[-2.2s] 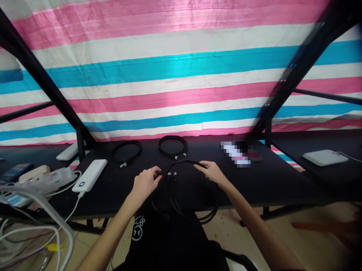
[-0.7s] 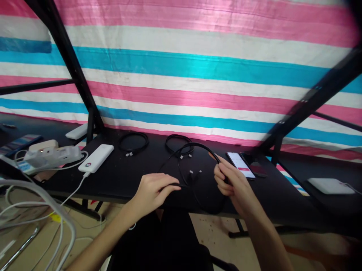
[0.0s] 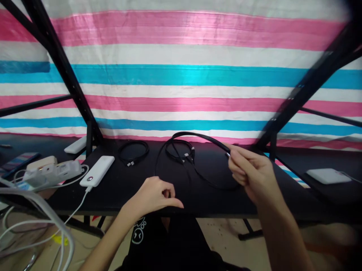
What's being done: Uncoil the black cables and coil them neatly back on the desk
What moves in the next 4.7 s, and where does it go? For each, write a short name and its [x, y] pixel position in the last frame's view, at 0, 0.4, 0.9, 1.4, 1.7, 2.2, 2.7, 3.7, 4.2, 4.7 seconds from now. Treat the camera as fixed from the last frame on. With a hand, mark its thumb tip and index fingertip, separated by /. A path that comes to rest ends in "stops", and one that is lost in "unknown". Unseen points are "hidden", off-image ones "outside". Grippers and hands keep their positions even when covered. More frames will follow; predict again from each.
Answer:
black cable: [195, 157] [202, 158] [202, 170] [213, 162] [210, 165] [202, 163] [200, 168] [190, 154] [195, 169] [212, 190]
left hand: [184, 205]/[171, 199] [154, 177]/[151, 172] [176, 166]/[177, 168] [182, 168]/[178, 167] [175, 202]/[159, 202] [164, 152]/[157, 167] [179, 156]/[183, 162] [171, 156]/[168, 166] [195, 174]/[171, 138] [221, 205]/[198, 134]
right hand: [227, 151]/[218, 143] [231, 164]/[225, 157] [219, 169]/[209, 163] [248, 150]/[240, 149] [258, 144]/[254, 153] [246, 156]/[267, 181] [232, 147]/[239, 170] [204, 162]/[201, 155] [203, 157]/[198, 156] [204, 151]/[193, 141]

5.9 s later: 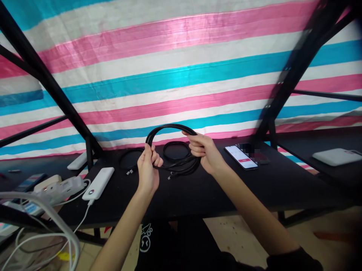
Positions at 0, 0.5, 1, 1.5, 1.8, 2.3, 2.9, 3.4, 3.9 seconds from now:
black cable: [174, 147] [182, 143] [172, 139] [179, 138] [174, 147] [188, 147] [227, 154] [237, 180] [187, 194]
left hand: [151, 142]/[156, 151] [151, 159]/[152, 161] [104, 144]/[100, 163] [106, 140]/[97, 160] [139, 139]/[133, 155] [186, 151]/[189, 157] [195, 158]/[200, 158] [204, 158]/[204, 149] [150, 159]/[144, 175]
right hand: [188, 136]/[183, 135] [197, 138]/[198, 137] [212, 134]/[210, 140] [245, 128]/[245, 134] [222, 135]/[221, 140] [187, 160]/[181, 154] [253, 138]/[258, 154] [235, 184]/[238, 180] [205, 211]/[203, 205]

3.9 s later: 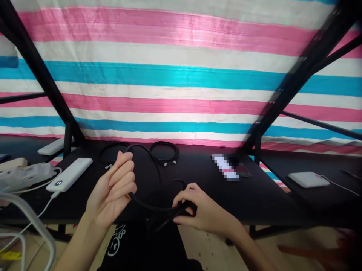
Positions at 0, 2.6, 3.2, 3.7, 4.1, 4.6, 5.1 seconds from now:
black cable: [158, 199] [202, 205] [169, 163] [169, 171] [175, 181] [166, 179] [165, 171]
left hand: [125, 156]/[113, 173] [144, 159]/[148, 172] [154, 150]/[148, 169] [134, 150]/[126, 169] [163, 174]/[147, 182] [170, 185]/[162, 185] [145, 160]/[132, 171]
right hand: [175, 219]/[174, 212] [278, 199]/[262, 200] [180, 178]/[194, 155] [193, 184]/[191, 193] [195, 181]/[192, 189] [172, 178]/[171, 180] [196, 158]/[189, 176]

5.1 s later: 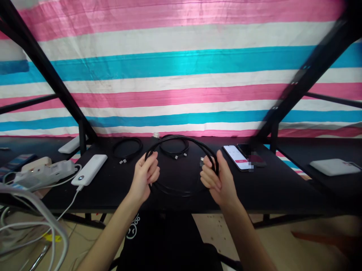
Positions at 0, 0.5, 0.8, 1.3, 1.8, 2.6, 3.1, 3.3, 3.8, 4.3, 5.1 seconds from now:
black cable: [182, 164] [170, 161] [173, 164] [169, 157] [183, 181] [199, 196] [183, 181] [187, 180] [184, 189] [176, 170] [179, 163]
left hand: [161, 154]/[150, 166] [151, 162]/[135, 180] [140, 164]/[133, 188] [129, 161]/[127, 187] [174, 186]/[156, 197] [175, 196]/[149, 203] [171, 160]/[165, 174] [176, 163]/[173, 172] [178, 169]/[180, 185] [155, 152]/[151, 169] [171, 147]/[157, 166]
right hand: [215, 150]/[207, 168] [202, 160]/[194, 158] [185, 176]/[181, 173] [201, 192]/[191, 189] [205, 171]/[197, 163] unknown

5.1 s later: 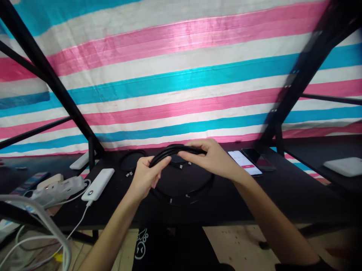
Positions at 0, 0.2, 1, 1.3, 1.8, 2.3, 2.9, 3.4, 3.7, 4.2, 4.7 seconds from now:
black cable: [181, 172] [181, 175] [177, 181] [163, 171] [169, 161] [174, 166] [178, 153] stops
black cable: [132, 160] [132, 160] [132, 160] [132, 160] [132, 160] [132, 160] [132, 160] [132, 160] [132, 169] [143, 173] [164, 201]
left hand: [173, 157]/[161, 176] [167, 157]/[156, 179] [170, 167]/[166, 178] [135, 153]/[132, 177] [154, 164]/[148, 185] [160, 163]/[160, 174] [170, 154]/[164, 152] [150, 159]/[147, 156] [145, 164]/[145, 167] [135, 187]/[144, 191] [132, 217]/[151, 208]
right hand: [179, 152]/[177, 158] [182, 149]/[185, 160] [175, 166]/[171, 163] [179, 157]/[189, 168] [189, 154]/[203, 168] [192, 160]/[195, 168] [184, 152]/[191, 146] [190, 151]/[192, 147] [192, 149]/[191, 145] [131, 195]/[128, 184] [143, 214]/[140, 209]

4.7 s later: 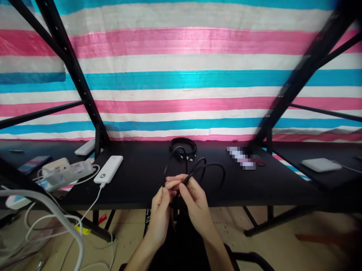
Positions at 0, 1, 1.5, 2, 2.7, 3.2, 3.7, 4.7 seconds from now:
black cable: [189, 177] [171, 162] [179, 170] [186, 168] [171, 163] [181, 169] [193, 173] [195, 176]
left hand: [167, 186]/[178, 182] [111, 158]/[127, 156] [88, 163]/[99, 171] [123, 163]/[128, 174] [114, 169]/[126, 179] [130, 160]/[136, 162] [169, 164]/[168, 153] [179, 160]/[185, 160]
right hand: [179, 182]/[173, 180] [219, 169]/[216, 165] unknown

